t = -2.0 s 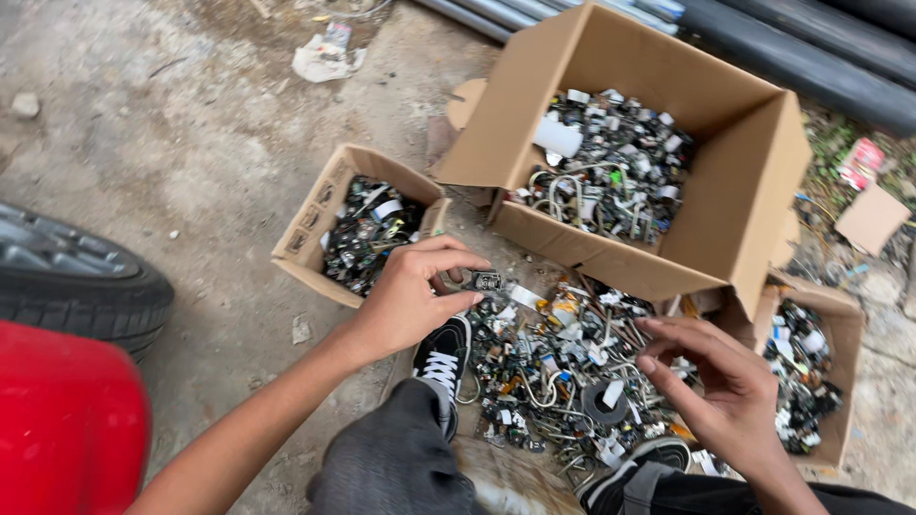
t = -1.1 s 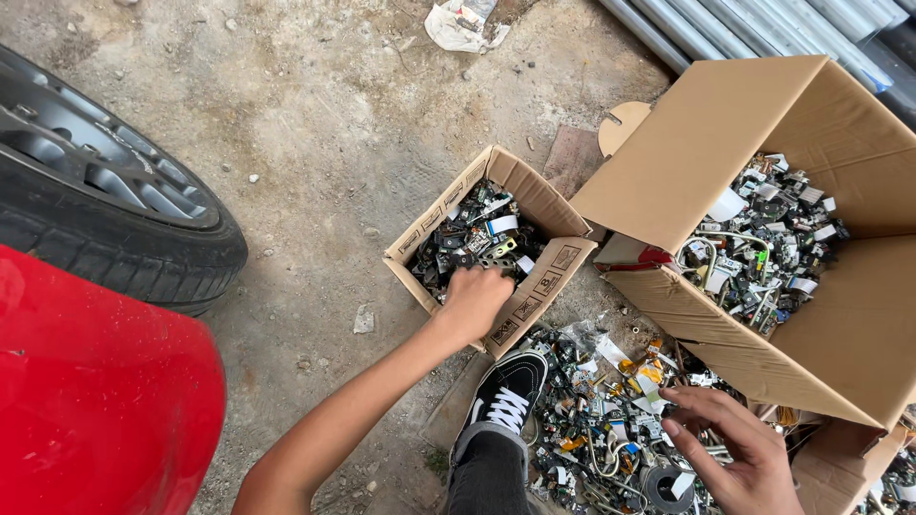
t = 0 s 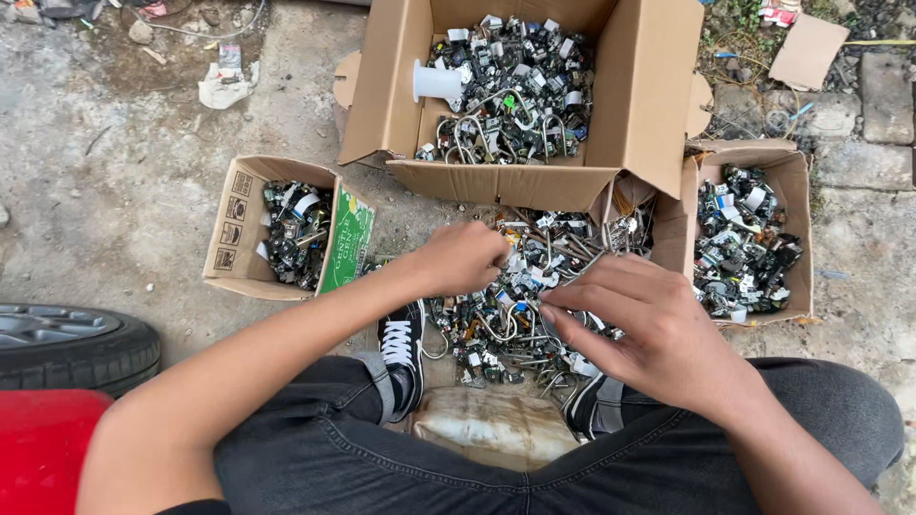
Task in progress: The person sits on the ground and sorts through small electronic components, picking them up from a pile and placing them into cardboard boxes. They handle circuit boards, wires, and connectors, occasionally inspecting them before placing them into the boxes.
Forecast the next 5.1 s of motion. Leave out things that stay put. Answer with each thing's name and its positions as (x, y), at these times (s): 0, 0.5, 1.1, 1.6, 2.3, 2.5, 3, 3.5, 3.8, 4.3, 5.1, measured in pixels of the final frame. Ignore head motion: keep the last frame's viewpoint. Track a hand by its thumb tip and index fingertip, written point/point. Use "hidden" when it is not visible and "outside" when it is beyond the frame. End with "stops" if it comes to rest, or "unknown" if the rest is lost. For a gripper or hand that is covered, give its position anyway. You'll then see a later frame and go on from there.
tiny metal piece: hidden hidden hidden hidden (568, 366) (556, 355) (548, 290) (550, 290) (567, 290) (558, 280) (570, 291)
left hand: (486, 265)/(484, 278) (466, 233)/(472, 233) (467, 241)/(481, 223) (521, 267)/(527, 272) (570, 375)/(554, 374) (564, 363)/(549, 349) (548, 310)/(543, 298) (555, 304)/(562, 281) (499, 284)/(505, 309) (550, 278)/(566, 300) (560, 296)/(565, 286)
right hand: (546, 319)/(545, 307) (538, 290)/(539, 275) (506, 240)/(516, 241) (535, 284)/(535, 264) (567, 386)/(564, 359) (560, 368)/(557, 349) (595, 275)/(561, 298) (562, 301)/(556, 297) (565, 302)/(570, 289) (551, 309)/(562, 277) (563, 296)/(579, 285)

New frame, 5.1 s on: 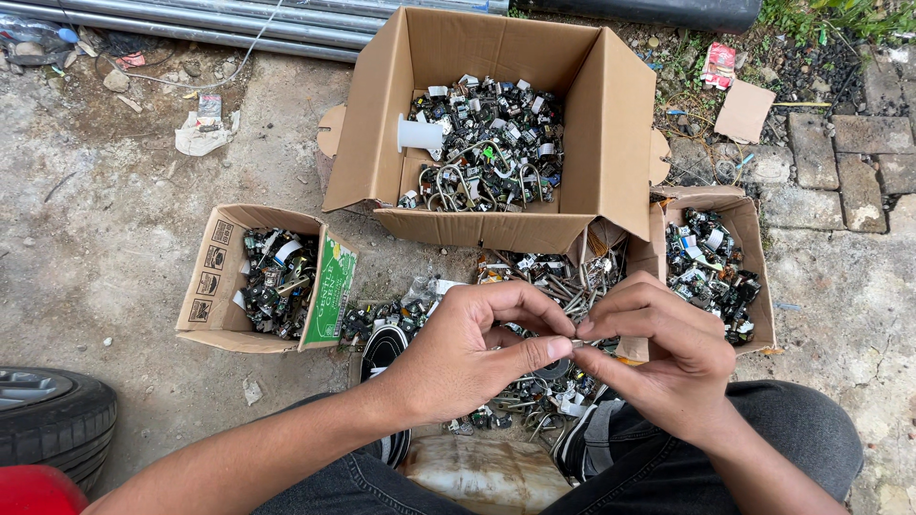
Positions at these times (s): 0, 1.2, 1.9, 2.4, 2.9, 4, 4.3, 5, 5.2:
tiny metal piece: (578, 342) (560, 321) (545, 250) (540, 162) hidden hidden hidden hidden hidden
left hand: (569, 347)/(572, 336) (560, 331)/(563, 327) (535, 259)/(538, 247) (530, 251)/(519, 229) (524, 246)/(513, 236) (440, 293)/(432, 303) (395, 299)/(386, 300) (386, 326)/(391, 321) (385, 331)/(401, 318)
right hand: (571, 347)/(587, 336) (556, 338)/(563, 319) (546, 265)/(551, 247) (537, 174)/(543, 158) (565, 122)/(570, 111) (517, 293)/(514, 298) (497, 328)/(495, 330) (417, 338)/(419, 329) (413, 333)/(417, 325)

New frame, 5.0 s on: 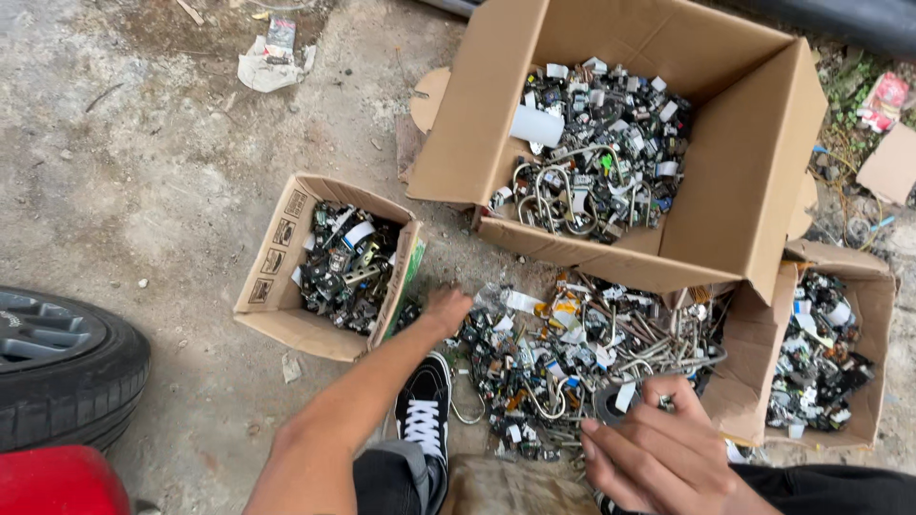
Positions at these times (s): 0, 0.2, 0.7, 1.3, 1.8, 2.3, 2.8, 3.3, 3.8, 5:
optical pickup with orange ribbon cable: hidden hidden hidden (690, 403) (786, 505) (800, 436) stops
left hand: (447, 322)/(454, 319) (444, 326)/(461, 315) (464, 304)/(477, 309) (668, 399)/(657, 382) (767, 473)/(754, 463) (697, 397)/(757, 402) (792, 475)/(776, 403) (792, 467)/(776, 413) (795, 472)/(780, 399) (797, 478)/(778, 396)
right hand: (582, 432)/(586, 422) (570, 417)/(577, 409) (675, 457)/(679, 448) (822, 513)/(809, 465) outside (876, 484)/(849, 464) (864, 453)/(823, 471) (850, 474)/(853, 458) (864, 473)/(839, 465) (829, 495)/(896, 442)

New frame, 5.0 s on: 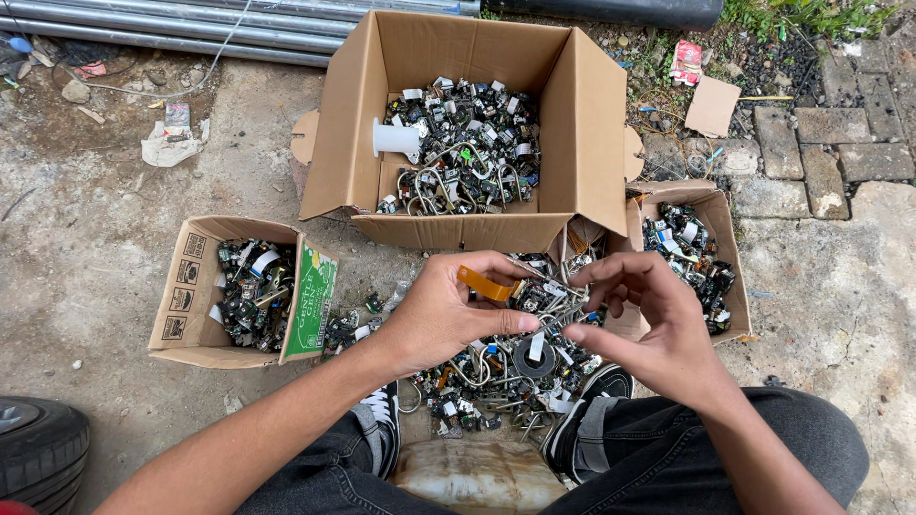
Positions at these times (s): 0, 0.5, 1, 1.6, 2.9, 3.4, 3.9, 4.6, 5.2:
optical pickup with orange ribbon cable: (542, 295) (544, 296) (543, 295) (550, 292) (553, 304) (566, 293) (555, 290) (544, 292) (555, 293)
left hand: (538, 324)/(530, 275) (535, 326)/(531, 275) (537, 327)/(531, 275) (538, 304)/(545, 269) (544, 323)/(549, 276) (534, 305)/(551, 267) (539, 307)/(549, 253) (537, 307)/(542, 269) (548, 325)/(550, 282)
right hand: (568, 332)/(591, 276) (578, 315)/(591, 282) (575, 313)/(572, 274) (567, 320)/(567, 303) (575, 328)/(594, 249) (596, 319)/(597, 309) (589, 303)/(583, 304) (556, 326)/(556, 291) (561, 313)/(571, 277)

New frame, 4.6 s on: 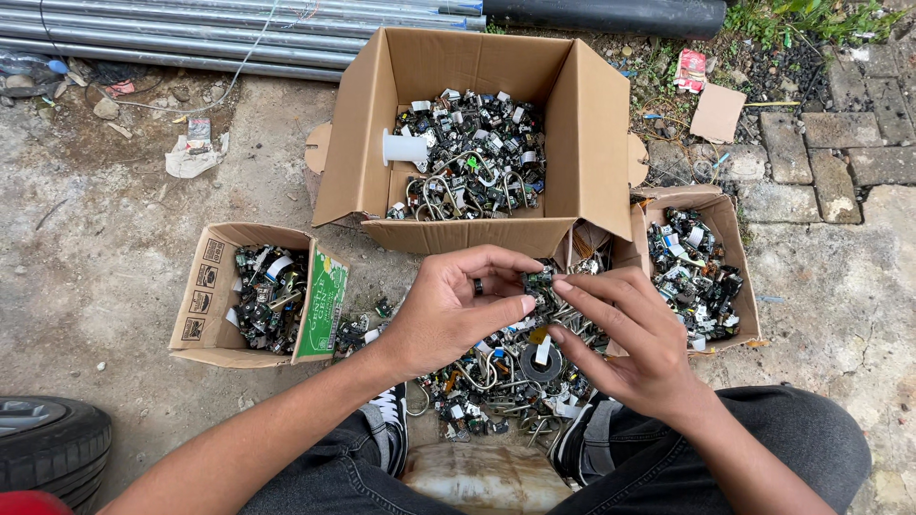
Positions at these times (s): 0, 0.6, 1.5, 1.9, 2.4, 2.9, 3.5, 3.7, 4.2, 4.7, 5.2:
optical pickup with orange ribbon cable: (542, 290) (554, 292) (306, 273) (258, 290) (275, 304) hidden hidden hidden hidden hidden hidden
black component with green circuit board: (384, 306) (384, 306) hidden hidden hidden hidden hidden hidden (396, 297) (495, 302) (563, 332)
left hand: (536, 305)/(541, 269) (546, 322)/(549, 282) (310, 283)/(312, 273) (257, 303)/(258, 294) (236, 333)/(242, 320) (298, 318)/(306, 311) (383, 318)/(390, 303) (401, 316)/(385, 320) (407, 308)/(402, 301) (493, 317)/(500, 298) (552, 363)/(554, 312)
right hand: (554, 323)/(553, 288) (560, 312)/(570, 277) (305, 297)/(296, 259) (255, 299)/(249, 279) (278, 302)/(268, 288) (322, 327)/(319, 328) (410, 376)/(404, 362) (409, 365)/(400, 349) (419, 336)/(412, 324) (515, 321)/(508, 287) (581, 339)/(575, 310)

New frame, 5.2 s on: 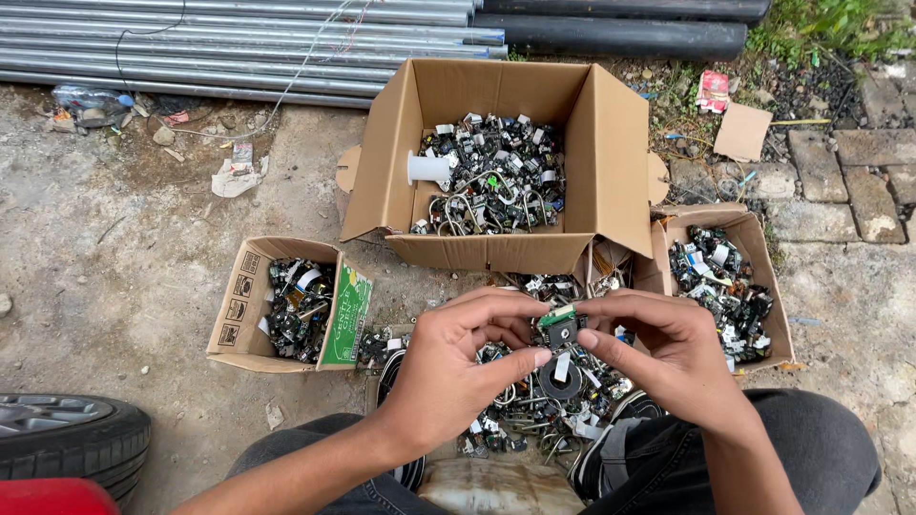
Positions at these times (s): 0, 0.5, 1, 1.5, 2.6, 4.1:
black component with green circuit board: (560, 328) (542, 312) (554, 312) (563, 317) (535, 312) (545, 318)
left hand: (549, 357)/(550, 308) (521, 332)/(519, 300) (528, 315)/(522, 318) (534, 313)/(533, 323) (515, 332)/(528, 289) (531, 334)/(535, 289)
right hand: (581, 338)/(575, 311) (567, 347)/(570, 303) (574, 330)/(574, 314) (570, 338)/(569, 289) (555, 338)/(566, 308) (563, 335)/(567, 286)

